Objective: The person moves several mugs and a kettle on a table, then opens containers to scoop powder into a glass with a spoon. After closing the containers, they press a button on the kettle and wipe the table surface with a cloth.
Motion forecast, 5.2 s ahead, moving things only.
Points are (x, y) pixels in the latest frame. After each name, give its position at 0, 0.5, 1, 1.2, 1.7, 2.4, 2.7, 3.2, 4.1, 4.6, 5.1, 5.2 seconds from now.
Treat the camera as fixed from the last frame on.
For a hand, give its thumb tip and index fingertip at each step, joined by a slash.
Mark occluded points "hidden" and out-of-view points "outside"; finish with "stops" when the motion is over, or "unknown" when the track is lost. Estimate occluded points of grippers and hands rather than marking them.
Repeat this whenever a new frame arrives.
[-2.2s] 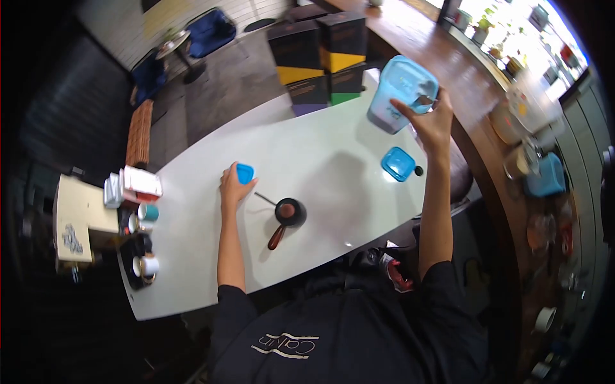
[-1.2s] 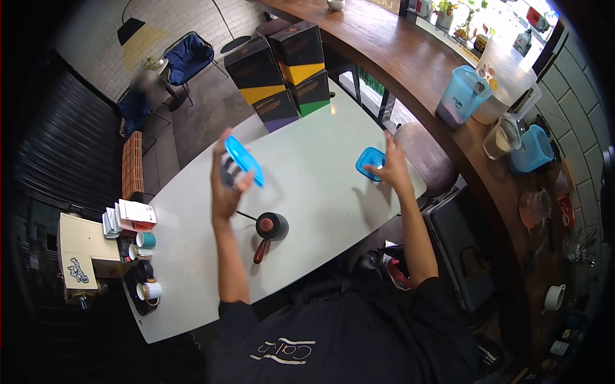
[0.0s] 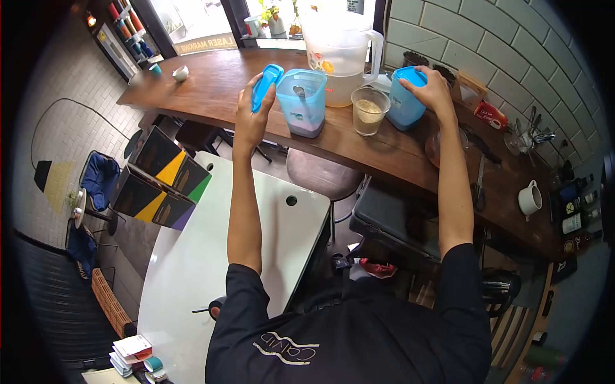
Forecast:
blue plastic lid: (266, 86) (261, 84) (249, 86) (255, 83) (273, 75) (281, 76) (300, 83) (305, 81) (309, 80) (298, 83) (309, 80) (310, 80)
long metal spoon: (301, 95) (301, 95) (301, 95) (301, 95) (314, 79) (359, 60) (412, 89) (399, 107) (388, 93) (393, 99) (399, 102) (399, 102)
left hand: (274, 87)/(262, 72) (267, 85)/(258, 73) (257, 84)/(246, 72) (265, 85)/(253, 69) (286, 79)/(273, 62) (291, 83)/(275, 60) (306, 96)/(299, 64) (305, 104)/(312, 64) (317, 91)/(295, 65) (304, 99)/(298, 66) (318, 93)/(302, 64) (319, 93)/(303, 65)
right hand: (401, 79)/(418, 65) (400, 79)/(407, 67) (398, 77)/(413, 59) (350, 81)/(354, 67) (320, 55)/(318, 59) (416, 56)/(406, 55) (464, 86)/(456, 87) (437, 99)/(432, 103) (402, 75)/(404, 77) (413, 78)/(413, 89) (412, 104)/(427, 95) (424, 102)/(440, 95)

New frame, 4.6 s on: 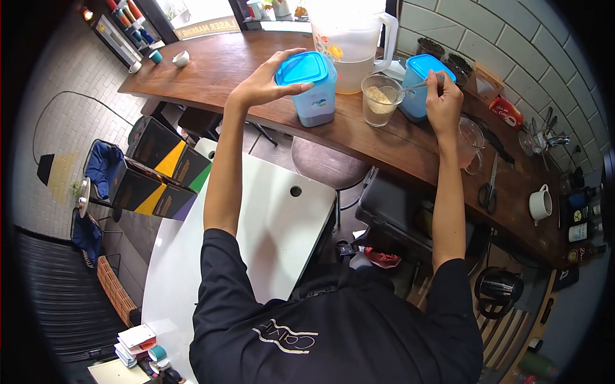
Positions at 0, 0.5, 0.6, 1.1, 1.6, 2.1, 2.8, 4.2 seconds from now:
translucent blue container with purple powder: (314, 97) (315, 97) (315, 97) (315, 103) (314, 101) (315, 103) (317, 103) (301, 101)
blue plastic lid: (303, 70) (315, 66) (316, 67) (307, 72) (308, 71) (306, 71) (309, 68) (291, 86)
black gooseneck kettle with wooden handle: (216, 303) (216, 303) (216, 303) (216, 303) (216, 303) (216, 303) (216, 303) (214, 319)
left hand: (309, 86)/(304, 51) (325, 80)/(308, 48) (326, 80)/(309, 49) (323, 83)/(304, 48) (322, 82)/(305, 50) (324, 83)/(298, 52) (327, 79)/(292, 52) (206, 340)/(203, 331)
right hand: (431, 68)/(430, 80) (428, 97)/(445, 88) (443, 96)/(461, 90) (312, 52)/(313, 42) (317, 62)/(311, 49) (320, 64)/(316, 49) (323, 65)/(331, 50) (224, 324)/(214, 295)

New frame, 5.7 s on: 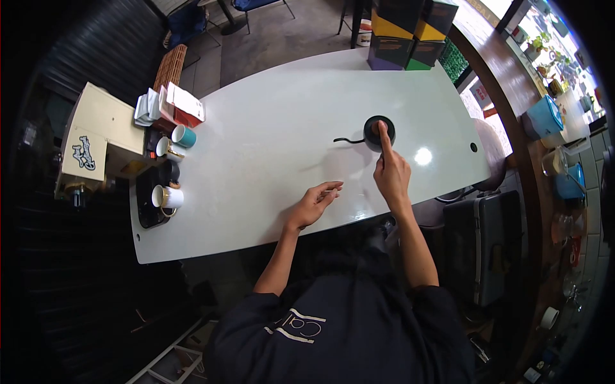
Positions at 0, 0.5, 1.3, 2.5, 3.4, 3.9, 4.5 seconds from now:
black gooseneck kettle with wooden handle: (379, 132) (368, 117) (460, 154) (477, 149) (464, 105) (435, 78) (433, 77)
left hand: (336, 190)/(342, 181) (330, 193)/(335, 183) (361, 186)/(369, 179) (391, 163)/(394, 160) (389, 158)/(393, 156) (373, 158)/(379, 157) (375, 155)/(380, 153)
right hand: (384, 156)/(384, 121) (381, 142)/(370, 107) (461, 179)/(473, 143) (475, 175)/(484, 142) (466, 124)/(473, 93) (438, 96)/(437, 65) (438, 93)/(439, 63)

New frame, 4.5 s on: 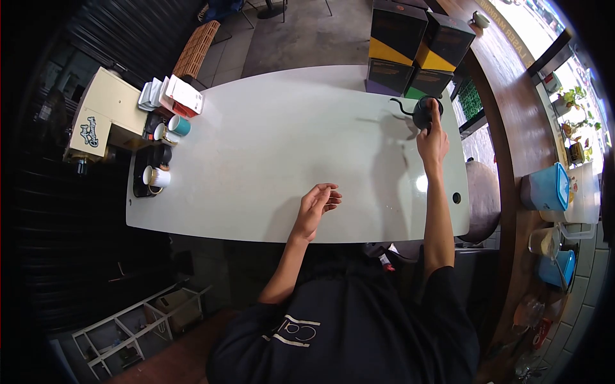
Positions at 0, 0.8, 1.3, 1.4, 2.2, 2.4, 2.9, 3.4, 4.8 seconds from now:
black gooseneck kettle with wooden handle: (427, 113) (518, 136) (528, 138) stops
dark grey and olive cleaning cloth: hidden hidden hidden hidden (455, 322) (455, 322) (458, 321) (444, 332) (381, 210)
left hand: (328, 188)/(337, 186) (368, 188)/(375, 188) (367, 191)/(373, 188) (364, 191)/(371, 188) (404, 271)/(408, 273) (415, 307)/(417, 307) (425, 322)/(428, 319) (435, 320)/(448, 302) (375, 207)/(370, 181)
right hand: (428, 131)/(437, 99) (517, 145)/(537, 133) (527, 137)/(539, 129) (528, 135)/(543, 133) (432, 315)/(443, 319) (428, 338)/(434, 341) (449, 321)/(455, 320) (439, 337)/(445, 332) (380, 206)/(401, 190)

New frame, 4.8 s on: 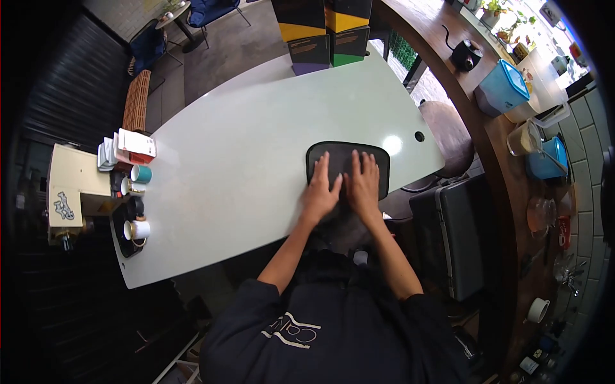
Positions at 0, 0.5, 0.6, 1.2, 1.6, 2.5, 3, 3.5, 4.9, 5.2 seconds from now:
dark grey and olive cleaning cloth: (347, 173) (344, 163) (346, 156) (386, 173) (384, 151) (368, 166) (374, 148) (286, 200) (302, 168) (332, 126)
left hand: (341, 173)/(327, 151) (345, 151)/(333, 132) (344, 139)/(332, 121) (392, 193)/(379, 169) (385, 151)/(367, 134) (374, 179)/(352, 162) (371, 146)/(352, 131) (283, 215)/(261, 210) (237, 258)/(229, 258) (236, 261)/(231, 264)

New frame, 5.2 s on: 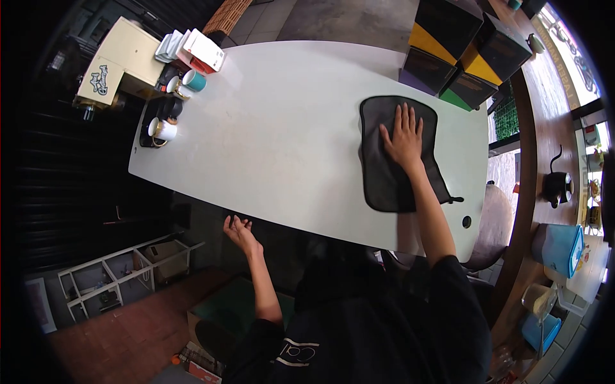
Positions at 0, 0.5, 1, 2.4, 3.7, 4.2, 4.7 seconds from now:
dark grey and olive cleaning cloth: (401, 155) (377, 189) (373, 136) (452, 165) (366, 93) (346, 86) (359, 147)
left hand: (235, 215)/(228, 213) (239, 210)/(240, 206) (238, 208)/(239, 205) (239, 210)/(242, 205) (239, 211)/(244, 209) stops
right hand: (382, 124)/(402, 104) (360, 185)/(370, 156) (346, 114)/(359, 91) (462, 139)/(480, 132) (348, 64)/(368, 49) (320, 76)/(326, 56) (338, 130)/(356, 105)

